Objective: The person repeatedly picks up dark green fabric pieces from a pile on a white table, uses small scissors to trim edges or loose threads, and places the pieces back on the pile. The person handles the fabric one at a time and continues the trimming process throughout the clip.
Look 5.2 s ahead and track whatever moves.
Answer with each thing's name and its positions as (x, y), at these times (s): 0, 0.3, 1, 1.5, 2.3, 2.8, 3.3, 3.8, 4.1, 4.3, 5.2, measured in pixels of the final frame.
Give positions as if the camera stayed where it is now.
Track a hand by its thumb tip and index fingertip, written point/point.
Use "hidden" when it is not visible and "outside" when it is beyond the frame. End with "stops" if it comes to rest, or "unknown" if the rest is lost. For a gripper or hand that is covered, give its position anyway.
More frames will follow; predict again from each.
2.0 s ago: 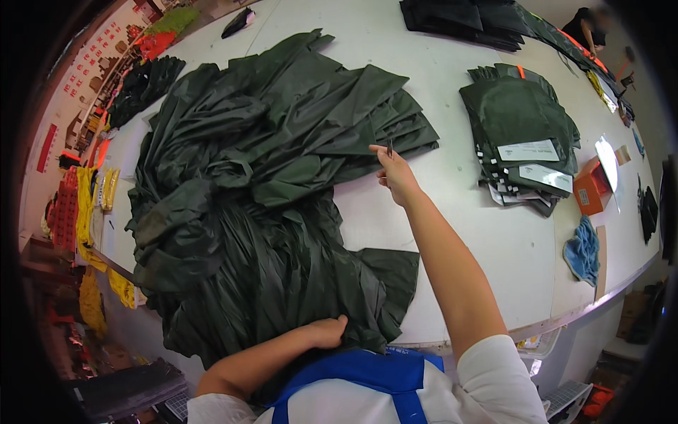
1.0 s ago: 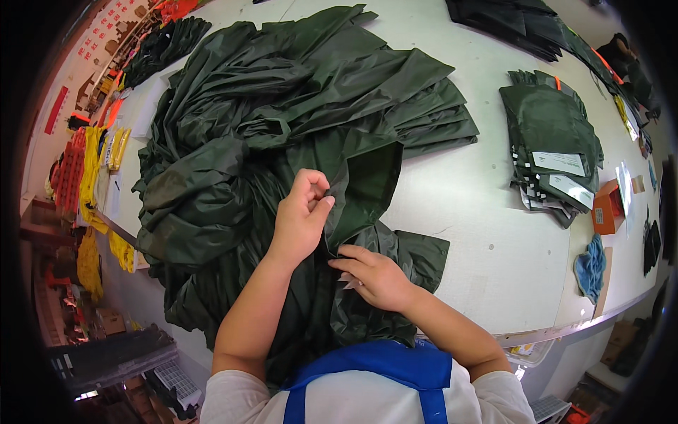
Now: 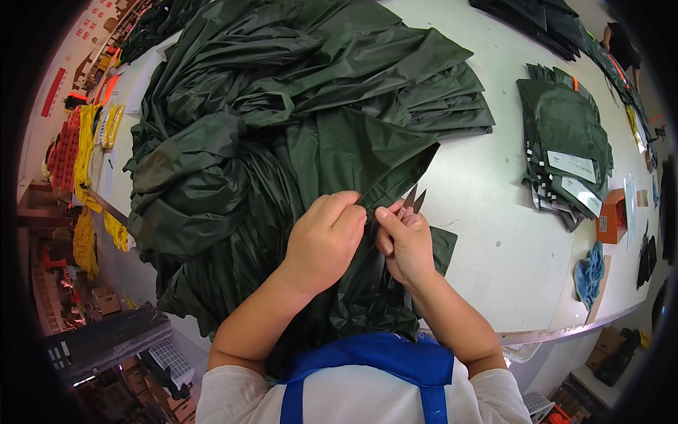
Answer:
small metal thread snips: (412, 205) (410, 205) (385, 211) (430, 117) (317, 300) (381, 253) (400, 154) (402, 185) (409, 218) (420, 210) (483, 134)
dark green fabric piece: (376, 170) (374, 170) (377, 164) (344, 191) hidden hidden hidden hidden hidden hidden hidden
dark green fabric piece: hidden hidden hidden (383, 125) (371, 190) (338, 201) (313, 200) (356, 193) (352, 201) (352, 212) (342, 192)
left hand: (359, 219)/(358, 211) (353, 216)/(350, 208) (356, 219)/(353, 211) (324, 243)/(328, 235) (359, 235)/(353, 203) (314, 199)/(318, 196) (279, 189)/(275, 175) (332, 212)/(336, 173) (338, 217)/(335, 214) (337, 218)/(326, 209) (361, 247)/(348, 237)
right hand: (379, 211)/(387, 214) (379, 211)/(387, 213) (389, 224)/(402, 212) (418, 120)/(407, 119) (330, 285)/(326, 281) (355, 251)/(364, 223) (375, 163)/(370, 165) (368, 198)/(377, 185) (388, 224)/(383, 208) (398, 221)/(391, 200) (472, 133)/(463, 132)

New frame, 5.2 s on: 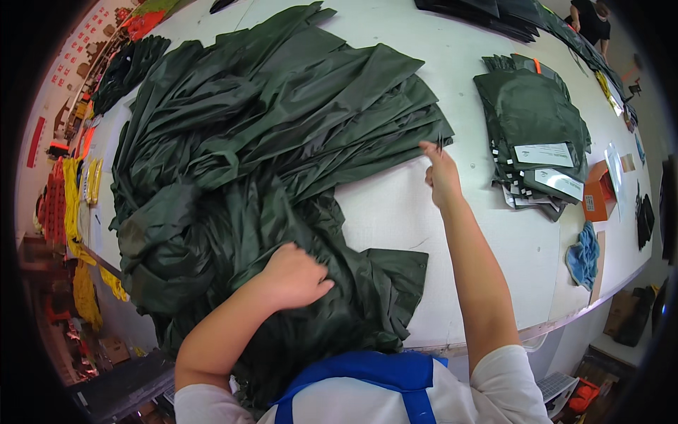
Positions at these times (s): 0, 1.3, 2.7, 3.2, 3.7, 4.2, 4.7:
small metal thread snips: (440, 146) (444, 270) (409, 325) (429, 299) (414, 298) (408, 301) (432, 297)
dark green fabric piece: (397, 148) (399, 240) (374, 267) (380, 303) (377, 308) (377, 309) (368, 276)
left hand: (328, 285)/(315, 276) (371, 276)/(381, 242) (396, 289)/(397, 293) (390, 284)/(397, 289) (390, 286)/(398, 293) (390, 287)/(395, 294) (355, 315)/(357, 327)
right hand: (428, 148)/(419, 148) (417, 275)/(427, 257) (413, 308)/(410, 302) (422, 308)/(439, 291) (416, 305)/(427, 295) (414, 310)/(422, 300) (423, 310)/(428, 289)

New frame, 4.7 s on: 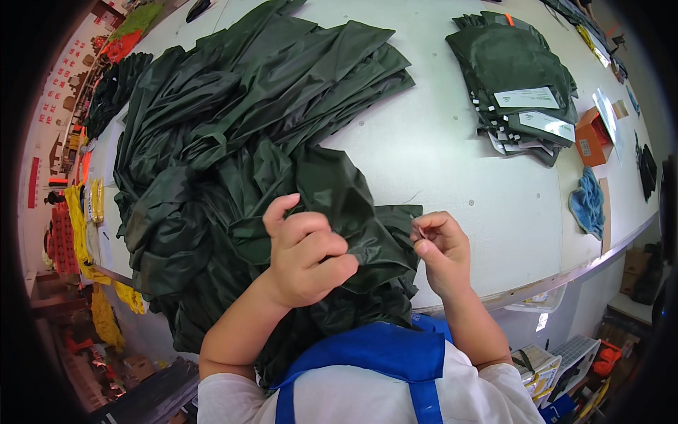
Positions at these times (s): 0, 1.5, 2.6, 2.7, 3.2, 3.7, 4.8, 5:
small metal thread snips: (422, 233) (406, 79) (389, 268) (402, 245) (350, 210) (365, 161) (415, 129) (445, 153)
dark green fabric piece: (350, 212) (306, 224) hidden hidden hidden hidden hidden hidden
dark green fabric piece: hidden (366, 94) (330, 172) (334, 175) (336, 175) (330, 211) (330, 203) (323, 205)
left hand: (342, 255)/(344, 265) (371, 299)/(375, 285) (311, 217)/(294, 173) (313, 218)/(299, 173) (292, 199)/(308, 188) (289, 197)/(298, 190) (273, 196)/(277, 186) (254, 204)/(256, 195)
right hand: (414, 247)/(417, 227) (395, 85)/(387, 82) (370, 262)/(360, 256) (373, 244)/(370, 227) (337, 230)/(346, 199) (356, 179)/(350, 167) (398, 161)/(408, 127) (411, 181)/(419, 146)

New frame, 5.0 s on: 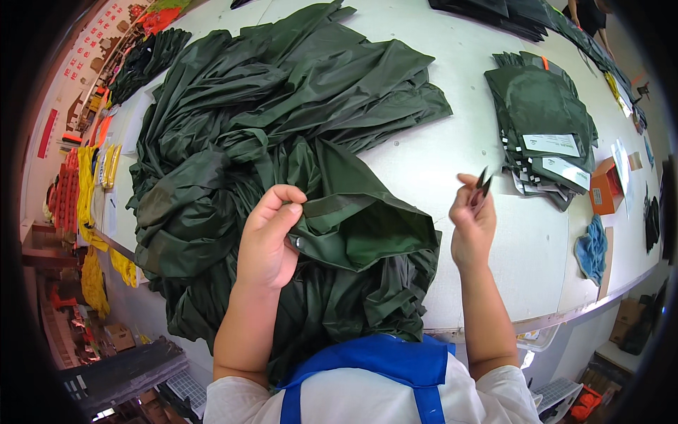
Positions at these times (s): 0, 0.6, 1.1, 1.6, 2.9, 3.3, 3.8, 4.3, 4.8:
small metal thread snips: (480, 188) (457, 208) (397, 267) (409, 256) (378, 252) (452, 132) (458, 145) (462, 180) (464, 228)
dark green fabric piece: (360, 217) (343, 220) (339, 214) (346, 220) (342, 226) (359, 219) (362, 231) hidden hidden
dark green fabric piece: hidden hidden hidden hidden hidden (405, 113) (417, 118) (365, 212) (386, 220)
left hand: (297, 206)/(300, 197) (305, 257)/(302, 227) (337, 260)/(350, 248) (341, 250)/(345, 254) (327, 262)/(328, 273) (364, 256)/(365, 251) (353, 295)/(350, 274) (362, 249)/(360, 229) (348, 256)/(350, 225)
right hand: (446, 209)/(456, 177) (453, 222)/(445, 211) (387, 261)/(393, 255) (394, 262)/(404, 249) (384, 254)/(391, 241) (443, 134)/(432, 134) (445, 146)/(429, 140) (407, 282)/(400, 280) (449, 232)/(444, 229)

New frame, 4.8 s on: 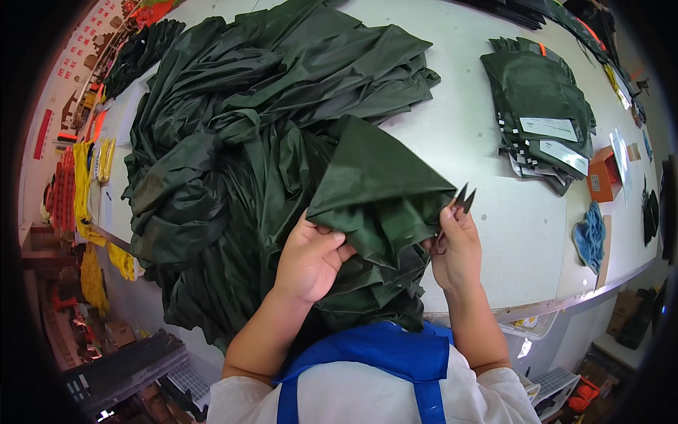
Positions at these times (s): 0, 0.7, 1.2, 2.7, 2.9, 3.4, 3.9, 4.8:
small metal thread snips: (460, 206) (471, 198) hidden (354, 258) (373, 265) (353, 243) (350, 234) (447, 185)
dark green fabric piece: (379, 196) (379, 197) (389, 241) (352, 297) (352, 297) hidden hidden hidden
dark green fabric piece: hidden hidden hidden (373, 160) (363, 174) (344, 174) (337, 171) (339, 206)
left hand: (341, 234)/(342, 202) (321, 237)/(327, 201) (401, 199)/(395, 178) (363, 196)/(364, 160) (324, 193)/(321, 170) (311, 229)/(293, 196) (316, 236)/(292, 195) (337, 261)/(344, 237)
right hand: (445, 210)/(440, 207) (465, 197)/(454, 193) (440, 229)/(430, 225) (366, 249)/(351, 239) (381, 262)/(368, 244) (352, 252)/(351, 225) (344, 248)/(351, 223) (439, 184)/(425, 184)

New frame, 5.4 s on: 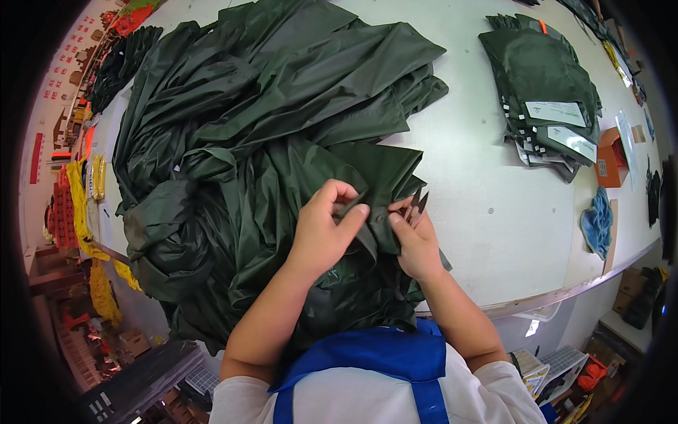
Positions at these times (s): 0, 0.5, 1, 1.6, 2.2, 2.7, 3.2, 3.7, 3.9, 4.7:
small metal thread snips: (416, 209) (403, 216) (412, 208) (426, 221) (435, 123) (387, 211) (394, 187) (414, 163) (376, 218) (352, 201)
dark green fabric piece: (373, 191) (361, 195) (365, 201) (355, 203) (313, 200) hidden hidden hidden hidden hidden
dark green fabric piece: (366, 122) (366, 122) (366, 122) (366, 122) (366, 122) (357, 153) (334, 175) (333, 173) (331, 176) (325, 172)
left hand: (364, 213)/(351, 198) (347, 217)/(340, 202) (345, 227)/(333, 223) (316, 235)/(303, 205) (368, 236)/(353, 229) (369, 195)/(360, 183) (316, 194)/(315, 193) (309, 192)/(311, 186) (306, 191)/(308, 183) (306, 195)/(305, 188)
right hand: (391, 218)/(388, 207) (373, 233)/(388, 210) (392, 228)/(405, 228) (394, 242)/(411, 238) (419, 127)/(422, 126) (358, 217)/(368, 217) (369, 193)/(371, 188) (393, 168)/(402, 160) (352, 232)/(364, 206) (341, 213)/(355, 198)

